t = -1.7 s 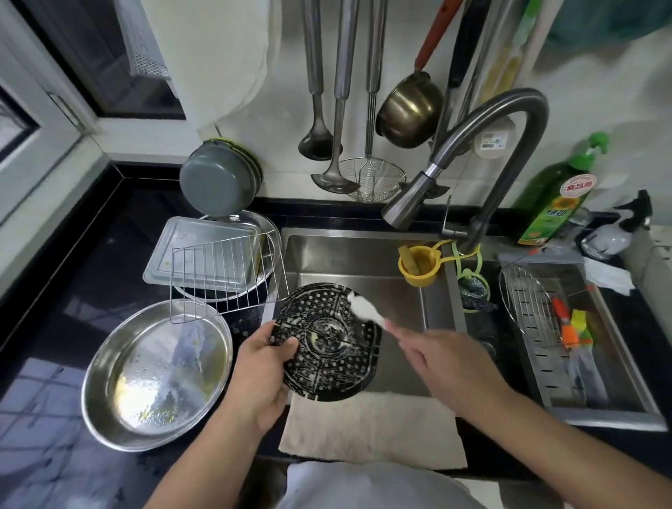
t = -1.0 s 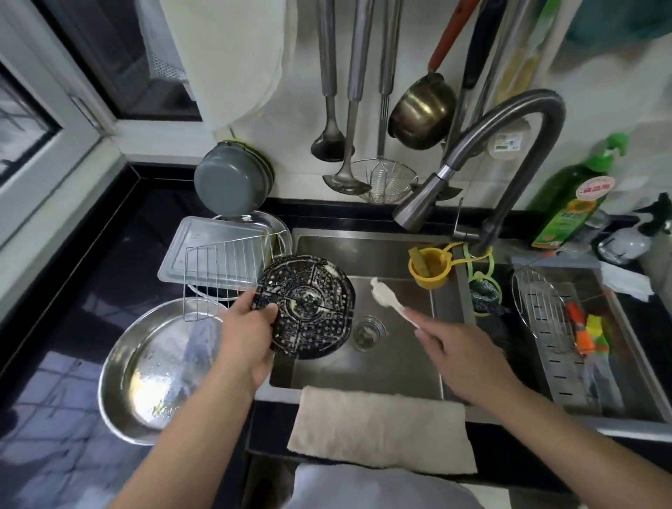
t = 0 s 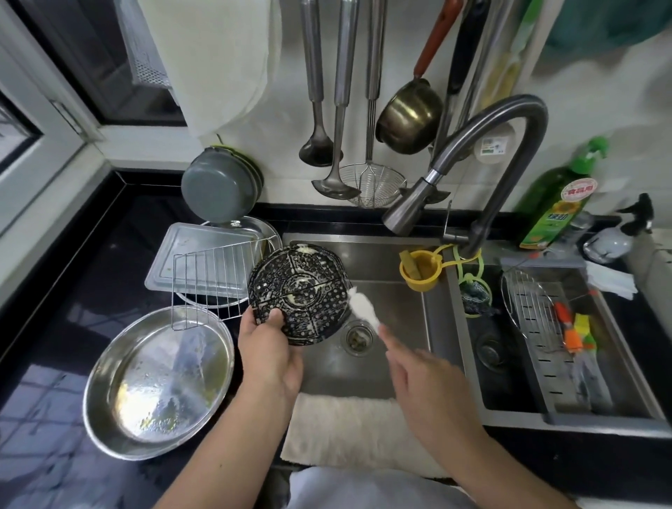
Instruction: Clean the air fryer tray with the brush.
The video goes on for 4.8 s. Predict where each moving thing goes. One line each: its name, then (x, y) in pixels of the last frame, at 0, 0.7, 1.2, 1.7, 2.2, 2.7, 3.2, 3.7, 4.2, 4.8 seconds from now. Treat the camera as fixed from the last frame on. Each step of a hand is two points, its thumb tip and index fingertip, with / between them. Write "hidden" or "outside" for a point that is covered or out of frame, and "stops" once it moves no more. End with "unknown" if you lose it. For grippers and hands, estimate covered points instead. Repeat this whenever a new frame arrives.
round black perforated air fryer tray: (299, 292) (315, 293) (335, 299) (334, 315) (314, 312) (323, 312) (351, 337) (347, 330) (344, 324) (333, 304)
small white cleaning brush: (376, 323) (353, 342) (339, 344) (421, 316) (433, 322) (423, 316) (362, 294) (364, 302) (365, 300) (328, 342)
left hand: (283, 316)/(275, 293) (296, 316)/(284, 295) (298, 311)/(317, 299) (307, 345)/(305, 303) (291, 345)/(308, 317) (303, 311)/(305, 297) (341, 358)/(344, 319) (339, 351)/(337, 311) (338, 348)/(333, 302) (331, 355)/(327, 290)
right hand: (385, 364)/(376, 324) (368, 365)/(355, 326) (357, 364)/(340, 327) (429, 333)/(416, 347) (439, 336)/(423, 345) (430, 338)/(418, 331) (372, 318)/(359, 283) (378, 326)/(363, 293) (375, 327)/(361, 292) (352, 364)/(327, 333)

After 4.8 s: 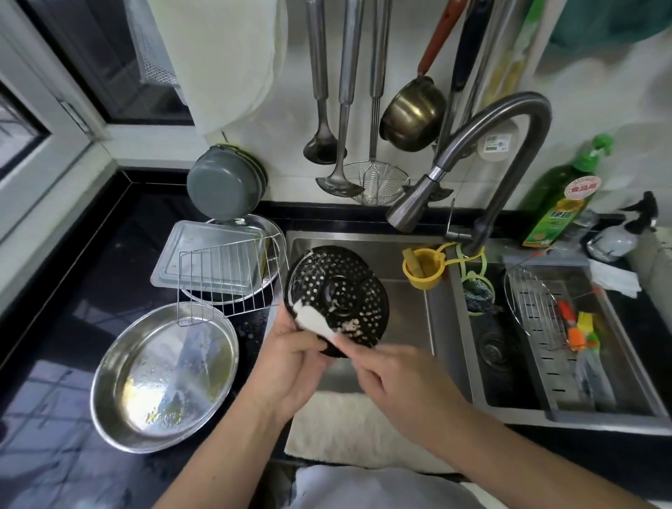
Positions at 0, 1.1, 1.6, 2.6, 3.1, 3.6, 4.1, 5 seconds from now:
round black perforated air fryer tray: (337, 299) (326, 281) (329, 289) (331, 310) (327, 306) (315, 299) (329, 303) (352, 320)
small white cleaning brush: (332, 336) (331, 340) (336, 340) (353, 322) (346, 340) (365, 361) (372, 337) (401, 284)
left hand: (335, 349)/(331, 285) (280, 296)/(300, 276) (285, 305)/(305, 285) (297, 316)/(306, 306) (294, 321)/(301, 308) (282, 315)/(287, 303) (293, 313)/(300, 301) (312, 314)/(322, 305)
right hand: (356, 358)/(332, 327) (358, 370)/(337, 334) (366, 364)/(342, 332) (374, 348)/(356, 317) (368, 367)/(349, 332) (386, 393)/(367, 353) (389, 374)/(370, 336) (408, 312)/(397, 281)

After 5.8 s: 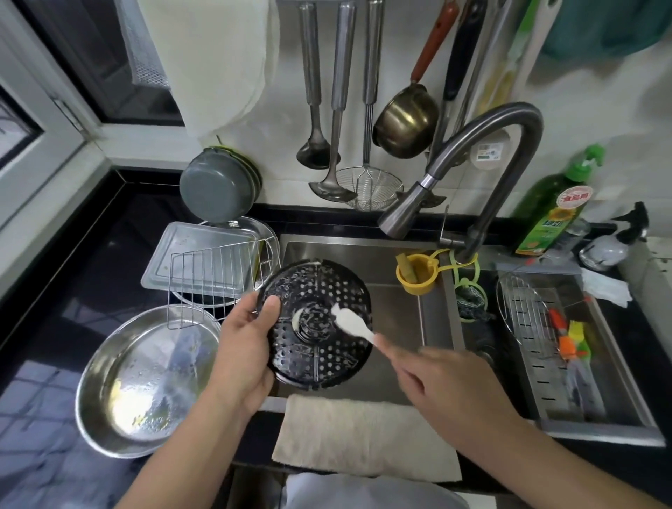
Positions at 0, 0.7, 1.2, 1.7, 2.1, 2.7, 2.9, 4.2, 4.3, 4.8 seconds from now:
round black perforated air fryer tray: (314, 323) (306, 336) (315, 343) (295, 332) (287, 319) (284, 302) (296, 288) (318, 299) (321, 305) (320, 337)
small white cleaning brush: (370, 336) (384, 326) (353, 305) (371, 338) (363, 324) (354, 318) (340, 321) (368, 291) (368, 286) (316, 304)
left hand: (279, 301)/(289, 295) (264, 307)/(276, 300) (273, 314)/(284, 308) (255, 304)/(266, 298) (246, 306)/(254, 298) (243, 305)/(248, 295) (264, 300)/(272, 285) (282, 309)/(297, 292) (283, 316)/(297, 297) (265, 328)/(298, 318)
right hand: (393, 372)/(370, 333) (411, 357)/(387, 323) (379, 329)/(357, 299) (400, 363)/(373, 333) (391, 351)/(367, 321) (367, 361)/(350, 326) (358, 348)/(340, 321) (381, 316)/(372, 287) (375, 316)/(366, 287) (332, 322)/(315, 298)

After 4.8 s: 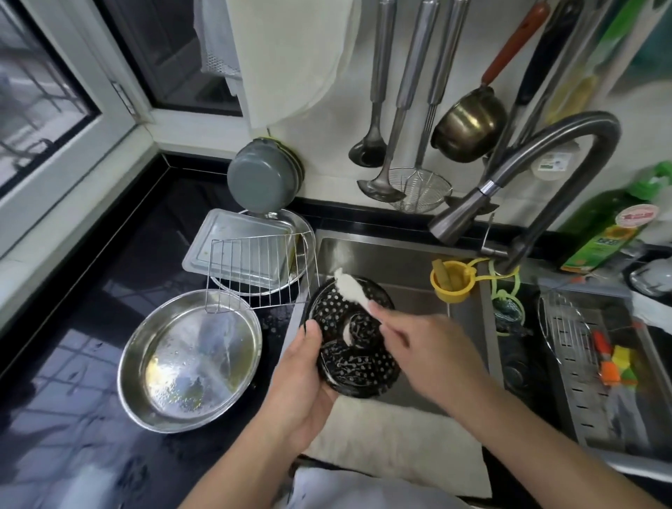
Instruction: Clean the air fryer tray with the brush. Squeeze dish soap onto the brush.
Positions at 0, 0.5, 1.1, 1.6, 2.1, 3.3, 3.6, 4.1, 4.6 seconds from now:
round black perforated air fryer tray: (355, 336) (294, 313) (251, 266) (254, 274) stops
small white cleaning brush: (365, 303) (327, 332) (358, 324) (395, 320) (588, 270) (647, 236) (635, 241) (447, 358) (292, 377)
left hand: (311, 323)/(343, 316) (271, 321)/(276, 305) (223, 282)/(224, 275) (385, 323)/(397, 331) (603, 243)/(613, 247) (652, 212)/outside (649, 215)/(665, 213) (431, 290)/(444, 317) (268, 332)/(276, 343)
right hand: (381, 324)/(365, 297) (341, 349)/(325, 326) (370, 340)/(358, 323) (402, 333)/(390, 352) outside (646, 164)/(666, 174) (653, 161)/(664, 176) (479, 334)/(473, 372) (304, 382)/(295, 404)

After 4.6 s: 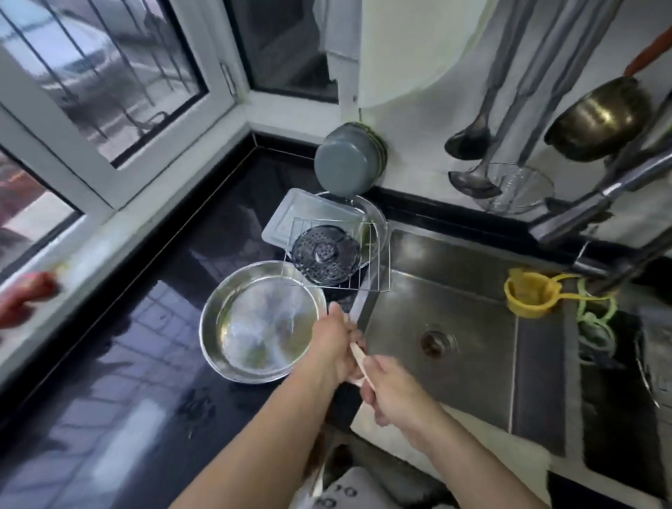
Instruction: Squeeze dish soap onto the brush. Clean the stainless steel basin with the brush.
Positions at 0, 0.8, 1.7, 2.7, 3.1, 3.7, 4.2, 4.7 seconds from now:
small white cleaning brush: (358, 355) (325, 349) (352, 362) (429, 326) (429, 265) (366, 308) (372, 317) (418, 296)
round stainless steel basin: (264, 321) (263, 320) (261, 364) (464, 345) (434, 312) (409, 295) (395, 317) (394, 313)
left hand: (338, 308)/(346, 320) (253, 359)/(262, 376) (207, 410)/(205, 413) (402, 359)/(420, 309) (378, 323)/(392, 273) (346, 323)/(356, 274) (347, 317)/(352, 276) (340, 286)/(349, 263)
right hand: (370, 362)/(359, 380) (336, 362)/(327, 380) (373, 378)/(365, 402) (471, 362)/(435, 317) (441, 298)/(432, 263) (403, 329)/(370, 294) (394, 343)/(366, 315) (437, 324)/(416, 291)

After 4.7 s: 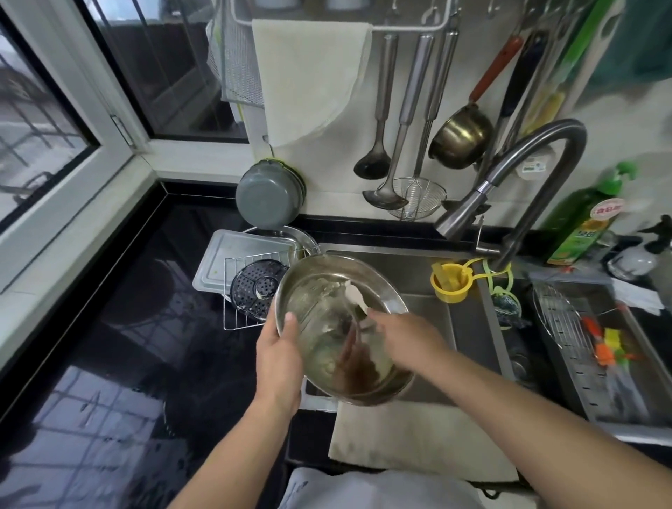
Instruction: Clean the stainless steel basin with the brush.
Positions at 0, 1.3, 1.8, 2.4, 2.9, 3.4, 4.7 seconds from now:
small white cleaning brush: (363, 306) (333, 348) (357, 355) (340, 302) (368, 308) (356, 280) (333, 310)
round stainless steel basin: (345, 329) (341, 306) (320, 295) (346, 310) (336, 311) (341, 313) (344, 317)
left hand: (289, 315)/(294, 291) (282, 289)/(287, 269) (265, 280)/(265, 260) (296, 272)/(300, 251) (285, 275)/(294, 258) (276, 290)/(293, 283) (283, 309)/(283, 284)
right hand: (385, 327)/(360, 302) (368, 351)/(340, 338) (392, 361)/(366, 349) (372, 303)/(363, 305) (397, 314)/(382, 316) (374, 288)/(371, 292) (357, 329)/(347, 326)

